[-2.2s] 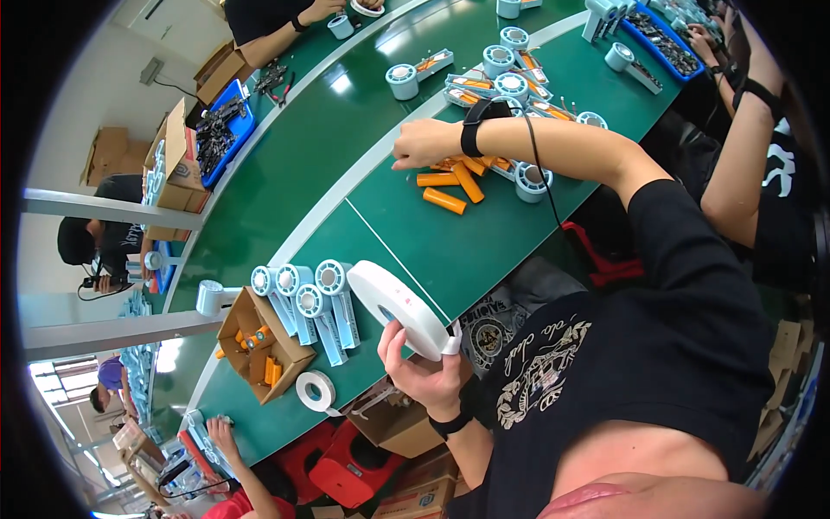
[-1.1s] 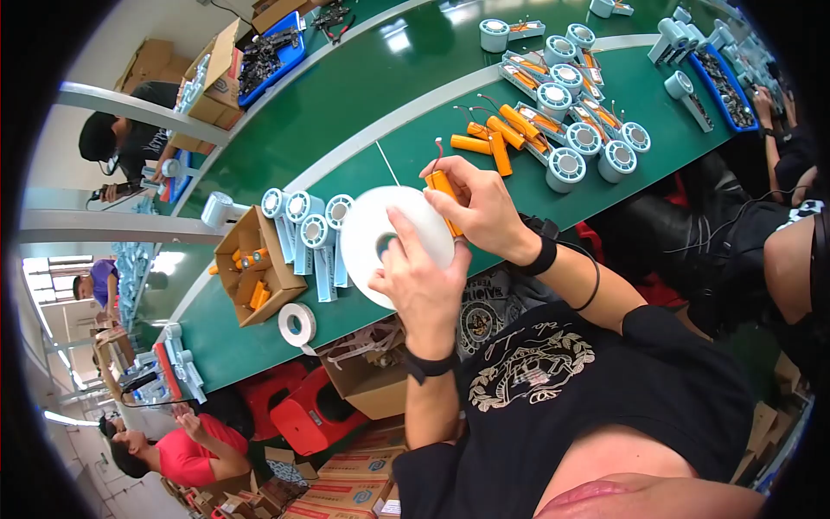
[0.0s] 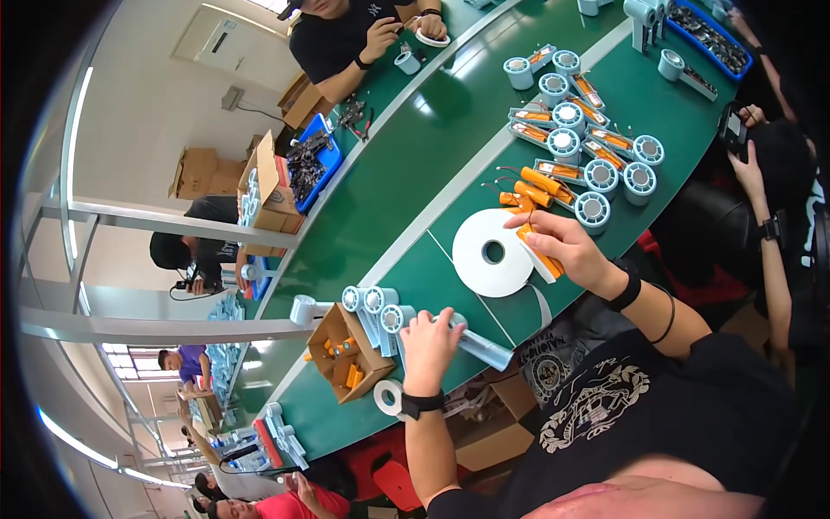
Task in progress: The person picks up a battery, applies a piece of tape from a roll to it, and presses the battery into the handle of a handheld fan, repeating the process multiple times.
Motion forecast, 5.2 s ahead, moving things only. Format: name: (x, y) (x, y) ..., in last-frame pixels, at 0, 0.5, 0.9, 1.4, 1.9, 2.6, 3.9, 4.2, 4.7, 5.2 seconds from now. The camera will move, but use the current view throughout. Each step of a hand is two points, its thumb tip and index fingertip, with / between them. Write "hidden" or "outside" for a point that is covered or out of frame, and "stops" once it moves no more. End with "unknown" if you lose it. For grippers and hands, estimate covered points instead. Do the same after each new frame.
large white tape roll: (493, 252) (493, 252) (493, 252) (493, 252) (493, 252) (493, 252) (493, 252) (493, 252) (493, 252) (411, 288)
orange battery: (541, 253) (506, 288) (495, 319) hidden hidden (483, 332) (466, 340) (435, 217) (416, 155) (416, 155)
light blue handheld fan: (467, 340) (478, 321) (475, 332) (468, 336) (473, 335) (467, 335) (452, 339) (419, 227) (404, 178) (404, 178)
left hand: (455, 330)/(448, 311) (471, 343)/(471, 326) (470, 337)/(471, 330) (460, 330)/(459, 322) (464, 333)/(464, 327) (463, 331)/(464, 323) (452, 332)/(451, 327) (393, 226)/(397, 226) (469, 255)/(463, 221) (456, 306)/(420, 287)
right hand: (532, 233)/(508, 227) (502, 273)/(482, 277) (485, 302)/(478, 303) (494, 341)/(480, 331) (504, 338)/(491, 331) (496, 339)/(490, 332) (486, 335)/(473, 319) (487, 257)/(486, 229) (537, 290)/(558, 288) (512, 284)/(519, 261)

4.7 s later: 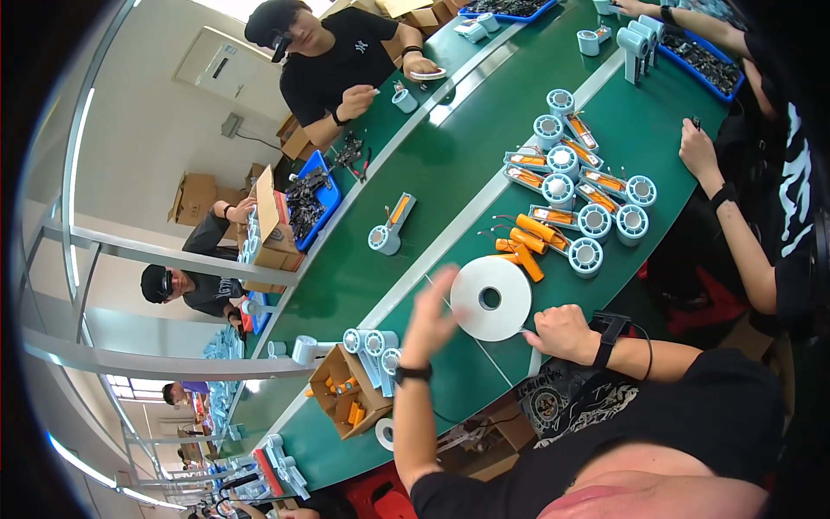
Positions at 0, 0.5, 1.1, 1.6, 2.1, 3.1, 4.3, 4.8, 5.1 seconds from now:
large white tape roll: (490, 298) (405, 337) (438, 363) (436, 365) (437, 362) (432, 365) (478, 304) stops
orange battery: hidden hidden hidden hidden hidden (532, 258) (469, 291) (490, 316) (481, 355)
light blue handheld fan: (390, 366) (390, 366) (390, 366) (390, 366) (390, 366) (390, 366) (398, 381) (450, 378) (479, 380)
left hand: (461, 304)/(455, 271) (450, 354)/(414, 338) (480, 379)/(439, 368) (480, 383)/(436, 368) (481, 383)/(435, 362) (478, 385)/(418, 363) (407, 374)/(409, 352) (437, 391)/(445, 368) (474, 383)/(475, 375)
right hand: (528, 333)/(549, 330) (503, 331)/(510, 308) (523, 280)/(503, 267) (530, 275)/(517, 259) (513, 239)/(505, 222) (517, 239)/(540, 238) (464, 274)/(456, 253) (486, 297)/(473, 292) (484, 335)/(471, 331)

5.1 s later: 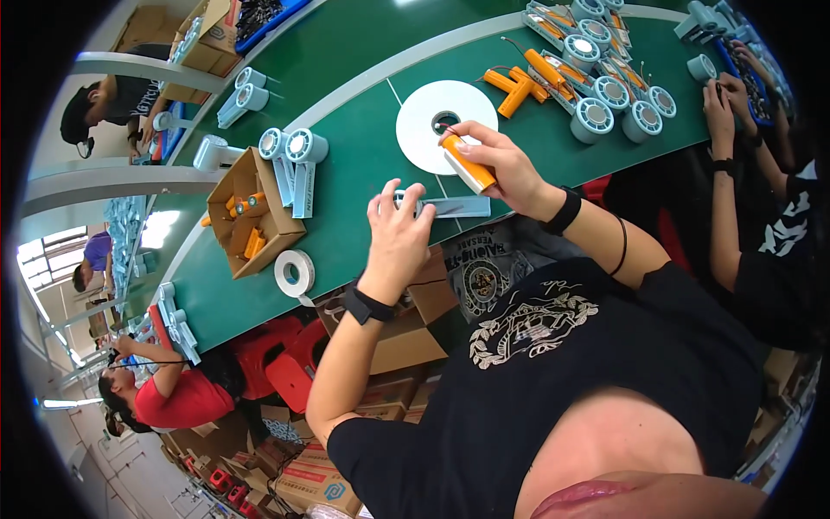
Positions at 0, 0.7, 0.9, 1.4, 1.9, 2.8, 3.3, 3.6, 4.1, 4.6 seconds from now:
large white tape roll: (445, 126) (445, 126) (445, 126) (445, 126) (445, 126) (387, 126) (412, 111) (422, 109) (517, 97) (503, 118)
orange battery: (468, 161) (489, 96) (496, 74) (514, 12) outside stops
light blue handheld fan: (438, 206) (431, 214) (435, 217) (488, 6) outside stops
orange battery: hidden hidden hidden hidden hidden (522, 82) (557, 54) (521, 109) (640, 30) (722, 183)
light blue handheld fan: (246, 101) (246, 101) (246, 101) (246, 101) (246, 101) (246, 101) (246, 101) (246, 101) (246, 101) (312, 117)
light blue handheld fan: (243, 84) (243, 84) (243, 84) (243, 84) (243, 84) (243, 84) (243, 84) (243, 84) (243, 84) (296, 106)
left hand: (418, 218)/(425, 206) (427, 203)/(424, 203) (426, 206)/(424, 204) (392, 41)/(389, 43) (425, 82)/(425, 46) (440, 163)/(389, 109) (468, 173)/(409, 93) (484, 165)/(432, 77) (508, 133)/(505, 90) (365, 33)/(367, 4)
right hand: (463, 151)/(444, 144) (453, 225)/(447, 216) (451, 227)/(445, 218) (493, 128)/(509, 101) (508, 172)/(525, 149) (493, 101)/(504, 77) (536, 59)/(527, 31) (510, 82)/(493, 56) (642, 13)/(641, 1) (732, 164)/(730, 156)

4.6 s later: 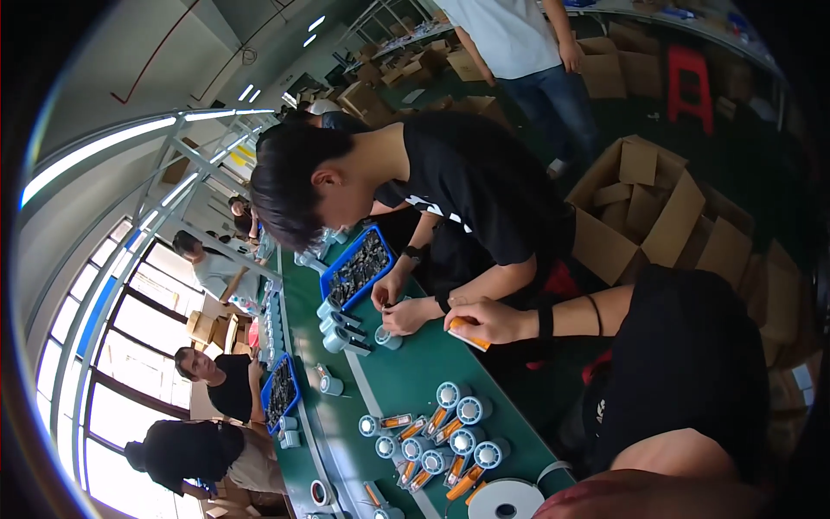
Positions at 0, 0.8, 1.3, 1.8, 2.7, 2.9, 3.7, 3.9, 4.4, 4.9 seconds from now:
orange battery: (372, 494) (372, 494) (372, 494) (372, 494) (372, 494) (372, 494) (372, 494) (372, 494) outside outside
light blue handheld fan: (383, 507) (383, 507) (383, 507) (383, 507) (383, 507) (383, 507) (383, 507) (383, 507) (333, 422) outside
orange battery: (469, 335) (464, 438) (483, 458) (488, 460) (546, 516) (556, 516) outside outside outside outside
light blue handheld fan: outside outside outside outside (575, 517) outside outside outside outside outside
right hand: (448, 335)/(443, 334) (452, 439)/(444, 444) (470, 464)/(462, 471) (473, 467)/(467, 473) outside (562, 514)/outside (576, 518)/outside (463, 512)/outside (335, 420)/(332, 422) outside

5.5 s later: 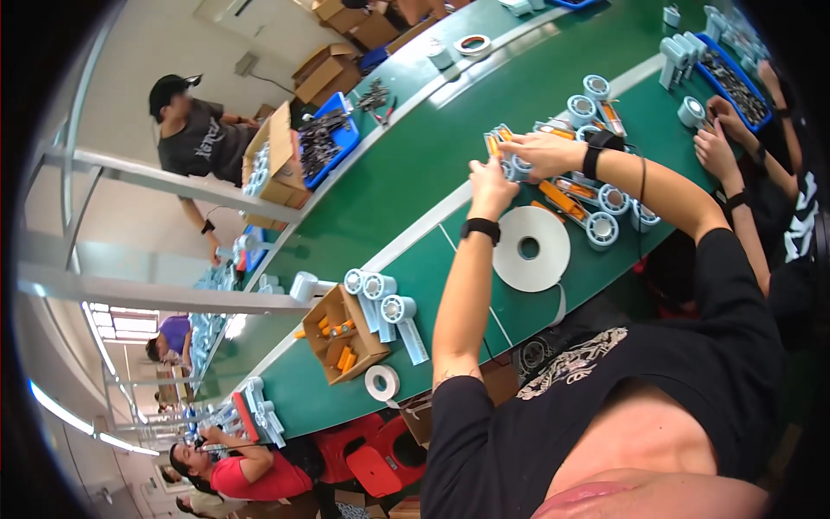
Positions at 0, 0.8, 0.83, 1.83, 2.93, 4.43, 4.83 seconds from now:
large white tape roll: (530, 248) (530, 248) (530, 248) (530, 248) (530, 248) (453, 306) (413, 306)
light blue handheld fan: (497, 161) (508, 174) stops
orange battery: hidden hidden hidden hidden hidden (514, 259) (494, 301)
thin tape roll with red core: (473, 44) (473, 44) (473, 44) (449, 17) (454, 305) hidden (466, 318)
left hand: (514, 188)/(495, 162) (520, 201)/(509, 167) (519, 201)/(508, 167) (519, 221)/(496, 174) (470, 329)/(463, 315) (498, 320)/(438, 290) (465, 320)/(411, 293)
right hand: (529, 177)/(498, 149) (506, 84)/(506, 80) (505, 78)/(504, 74) (457, 31)/(457, 25) (555, 282)/(567, 276) (509, 261)/(493, 238) (485, 295)/(476, 292)

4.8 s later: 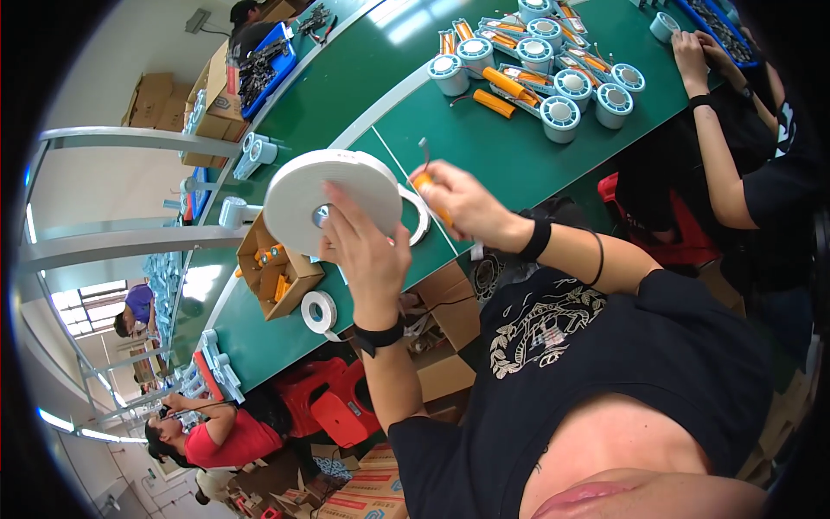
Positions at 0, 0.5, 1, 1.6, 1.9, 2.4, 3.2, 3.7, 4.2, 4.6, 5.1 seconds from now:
large white tape roll: (332, 204) (339, 222) (455, 199) (455, 133) stops
light blue handheld fan: (334, 232) (334, 232) (334, 232) (339, 237) (344, 221) (484, 203) (481, 199) (480, 202) (461, 188) (362, 114) (425, 69)
orange battery: (436, 199) (379, 171) (481, 10) (507, 99) (532, 103) (516, 132) (509, 182) (504, 207) (479, 193) (366, 90) (432, 52)
left hand: (401, 223)/(325, 185) (406, 246)/(321, 200) (505, 219)/(446, 157) (326, 241)/(347, 223) (332, 229)/(339, 208) (462, 207)/(471, 201) (475, 191)/(477, 184) (467, 183)/(471, 180) (452, 194)/(452, 179) (369, 137)/(351, 112) (435, 90)/(416, 64)
right hand: (423, 190)/(413, 190) (372, 183)/(343, 157) outside (507, 75)/(480, 68) (531, 74)/(503, 64) (516, 108)/(490, 103) (499, 209)/(483, 195) (495, 201)/(483, 196) (479, 192)/(459, 152) (503, 129)/(490, 91) (531, 170)/(522, 144)

